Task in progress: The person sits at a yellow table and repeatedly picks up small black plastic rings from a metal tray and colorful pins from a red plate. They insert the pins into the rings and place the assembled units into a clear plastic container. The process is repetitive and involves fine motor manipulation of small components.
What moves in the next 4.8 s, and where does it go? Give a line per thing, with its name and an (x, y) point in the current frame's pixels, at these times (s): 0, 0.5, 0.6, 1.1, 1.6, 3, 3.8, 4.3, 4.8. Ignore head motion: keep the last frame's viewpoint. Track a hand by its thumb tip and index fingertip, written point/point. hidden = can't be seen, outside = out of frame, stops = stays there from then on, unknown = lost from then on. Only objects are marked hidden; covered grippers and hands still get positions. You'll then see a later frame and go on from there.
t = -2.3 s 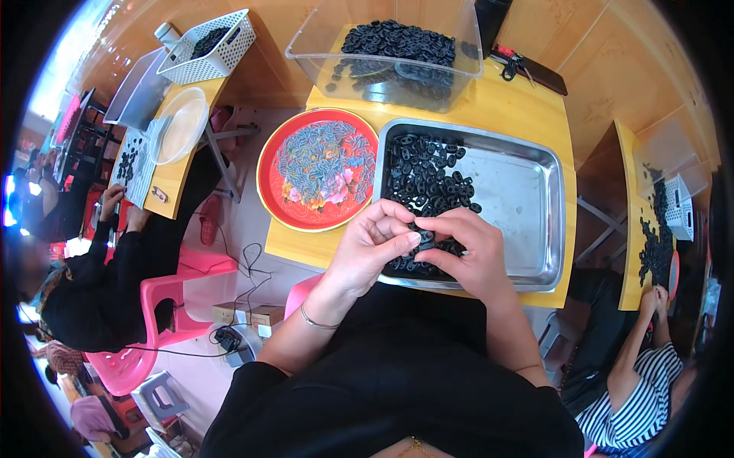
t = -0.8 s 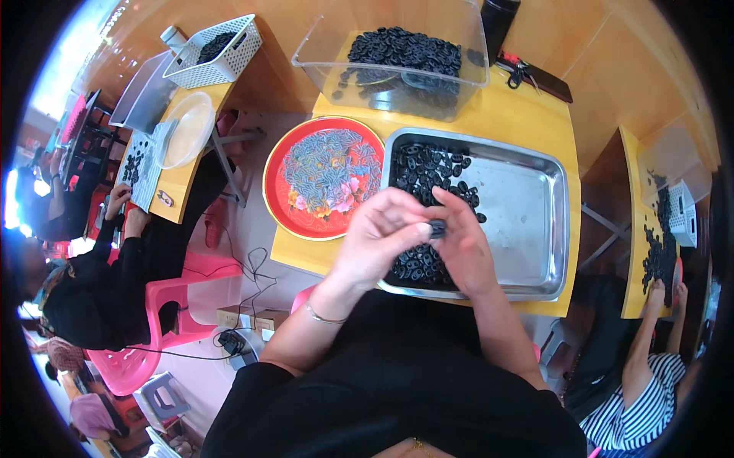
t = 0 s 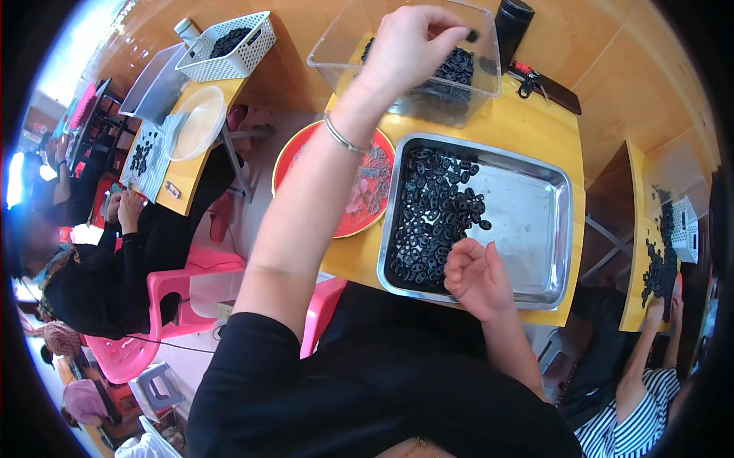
small metal spring pin: hidden hidden hidden hidden (337, 197) (427, 248) (433, 252) (435, 255) hidden
small black plastic insert: hidden hidden hidden hidden (484, 279) (444, 248) (440, 250) (439, 252) (484, 246)
left hand: (461, 40)/(462, 21) (340, 204)/(343, 197) (342, 206)/(346, 198) (354, 200)/(350, 197) (335, 201)/(333, 193) (422, 255)/(423, 228) (428, 256)/(428, 225) (430, 258)/(430, 227) (447, 263)/(455, 242)
right hand: (497, 242)/(459, 247) (503, 246)/(490, 250) (505, 242)/(492, 245) (532, 236)/(519, 235) (492, 283)/(493, 274) (456, 246)/(451, 241) (446, 251)/(444, 248) (447, 253)/(446, 249) (488, 250)/(487, 245)

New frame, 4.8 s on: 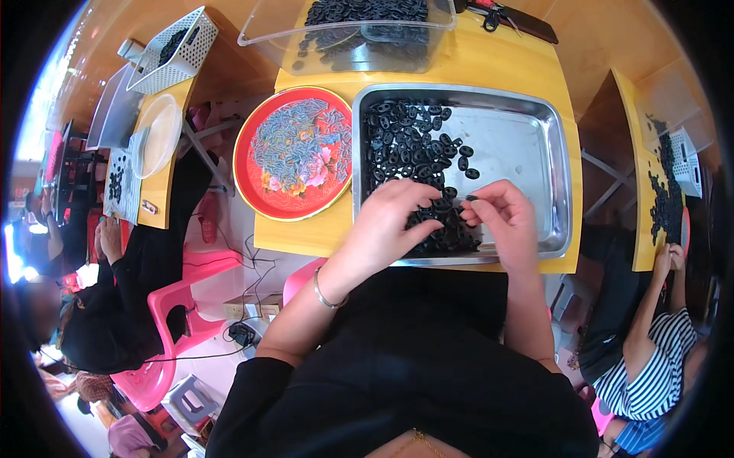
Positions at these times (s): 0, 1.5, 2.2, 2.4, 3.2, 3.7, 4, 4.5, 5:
small black plastic insert: (471, 198) (437, 211) (431, 211) (431, 209) hidden hidden hidden hidden hidden
black plastic oval ring: hidden (423, 212) (418, 210) (418, 209) (420, 215) (419, 215) (416, 228) (413, 228) (430, 176)
left hand: (433, 223)/(437, 198) (415, 219)/(421, 203) (408, 221)/(407, 199) (407, 220)/(404, 200) (411, 225)/(409, 211) (406, 223)/(408, 210) (404, 228)/(400, 200) (403, 231)/(399, 197) (420, 178)/(417, 151)
right hand: (476, 202)/(474, 197) (440, 220)/(439, 206) (431, 219)/(433, 206) (431, 219)/(433, 204) (428, 225)/(434, 215) (421, 229)/(425, 202) (414, 248)/(411, 221) (407, 244)/(409, 221) (424, 213)/(431, 169)

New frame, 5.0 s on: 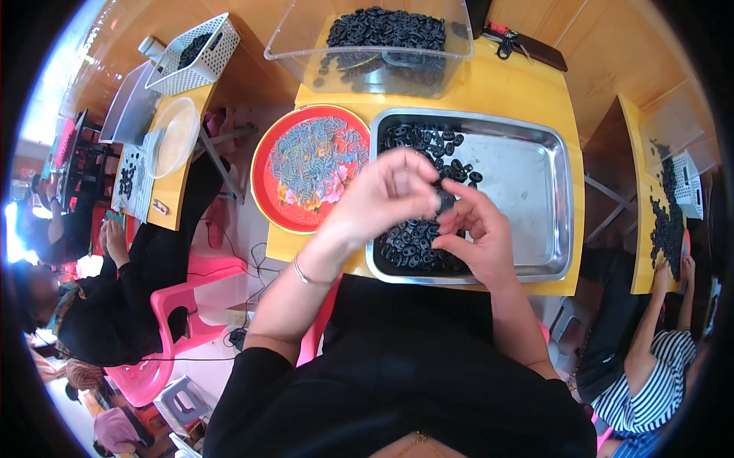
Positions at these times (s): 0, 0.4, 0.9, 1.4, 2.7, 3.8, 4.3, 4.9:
small metal spring pin: hidden hidden hidden hidden (341, 191) (337, 188) (348, 196) (363, 208)
left hand: (435, 201)/(433, 176) (360, 60)/(365, 58) (326, 185)/(330, 177) (335, 196)/(336, 190) (337, 190)/(333, 194) (332, 190)/(331, 186) (301, 182)/(319, 196) (355, 204)/(353, 200)
right hand: (436, 233)/(444, 193) (487, 226)/(484, 211) (513, 219)/(510, 208) (513, 221)/(509, 211) (430, 218)/(425, 207) (346, 190)/(344, 185) (356, 192)/(350, 186) (488, 239)/(485, 229)

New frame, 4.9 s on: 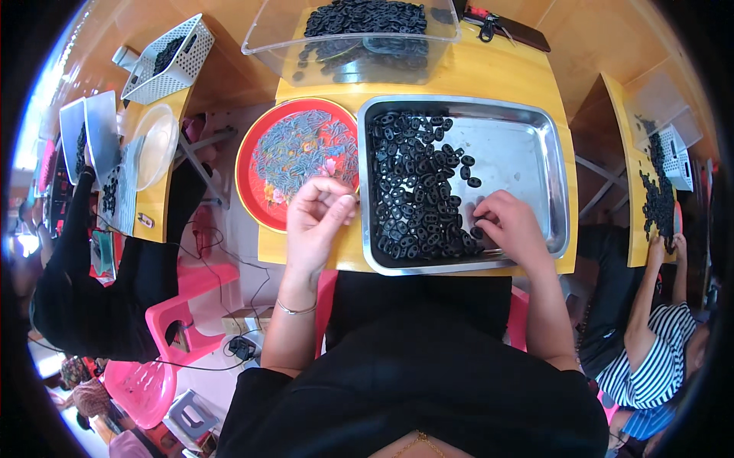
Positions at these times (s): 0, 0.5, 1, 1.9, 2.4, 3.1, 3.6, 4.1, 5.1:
small metal spring pin: (357, 202) (406, 218) (422, 221) (419, 217) (418, 216) (420, 217) (422, 217) hidden hidden
small black plastic insert: (477, 231) (465, 205) (453, 207) (425, 213) (424, 210) (425, 211) (427, 211) (462, 203) (479, 210)
left hand: (347, 198)/(345, 194) (398, 222)/(388, 212) (414, 226)/(402, 216) (410, 221)/(402, 208) (409, 218)/(411, 217) (412, 218)/(412, 218) (413, 222)/(413, 216) (432, 220)/(433, 214) (448, 212)/(448, 195)
right hand: (485, 223)/(481, 214) (476, 209)/(476, 204) unknown

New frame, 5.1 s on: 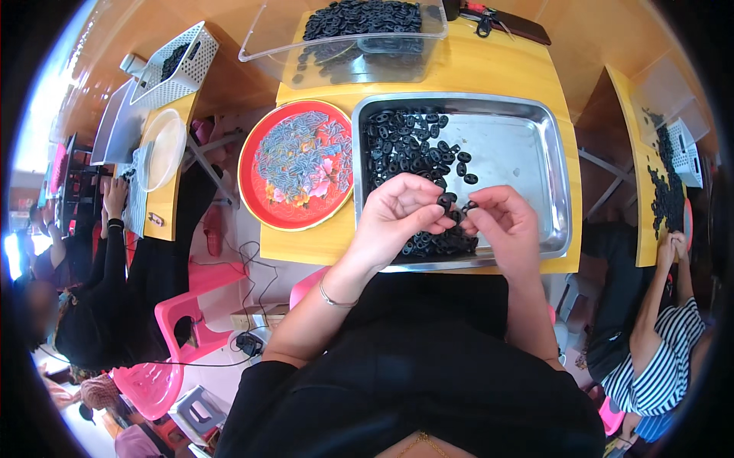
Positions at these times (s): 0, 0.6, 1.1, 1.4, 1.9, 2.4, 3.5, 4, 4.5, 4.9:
small black plastic insert: (470, 206) (439, 212) hidden hidden hidden hidden hidden hidden hidden hidden
black plastic oval ring: (445, 202) (428, 214) (421, 222) (418, 227) (415, 240) (431, 165) hidden hidden hidden hidden
small metal spring pin: hidden hidden hidden hidden hidden hidden hidden (331, 190) (375, 207) (398, 216)
small black plastic insert: hidden hidden hidden hidden hidden hidden hidden hidden (439, 192) (425, 202)
left hand: (438, 208)/(438, 191) (415, 223)/(416, 207) (407, 228)/(411, 213) (404, 229)/(406, 215) (403, 235)/(388, 214) (417, 154)/(399, 141) (323, 197)/(325, 193) (329, 194)/(326, 190) (368, 210)/(370, 198) (392, 221)/(390, 210)
right hand: (474, 213)/(472, 198) (439, 228)/(440, 209) (430, 232)/(433, 220) (421, 242)/(418, 214) (413, 253)/(412, 230) (434, 216)/(436, 167) (496, 204)/(493, 194) (450, 206)/(452, 196) (445, 195)/(444, 189) (438, 207)/(431, 198)

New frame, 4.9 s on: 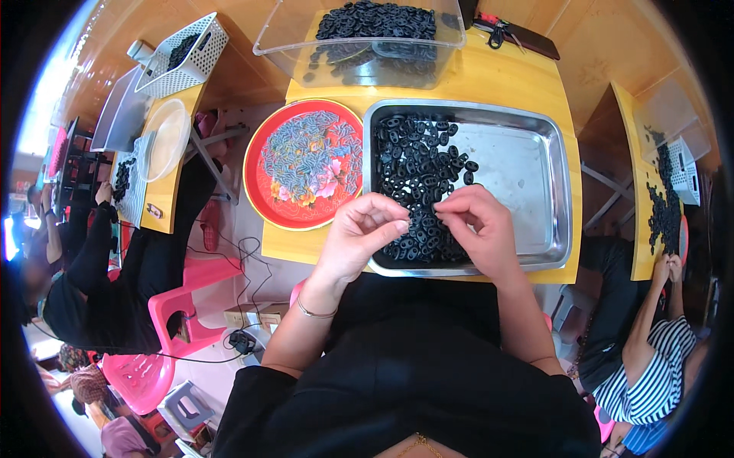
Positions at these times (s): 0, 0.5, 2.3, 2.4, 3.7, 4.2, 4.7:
small black plastic insert: (435, 208) (434, 221) (525, 202) (523, 202) (438, 223) hidden hidden
black plastic oval ring: hidden hidden (479, 187) (479, 187) (428, 224) (428, 228) (410, 243)
left hand: (402, 226)/(401, 215) (408, 233)/(403, 208) (469, 215)/(470, 204) (468, 214)/(469, 203) (418, 231)/(419, 214) (417, 234)/(420, 219) (400, 240)/(396, 212)
right hand: (447, 214)/(441, 205) (438, 223)/(431, 199) (529, 207)/(528, 196) (528, 208)/(527, 196) (439, 232)/(443, 223) (435, 235)/(438, 226) (410, 259)/(403, 232)

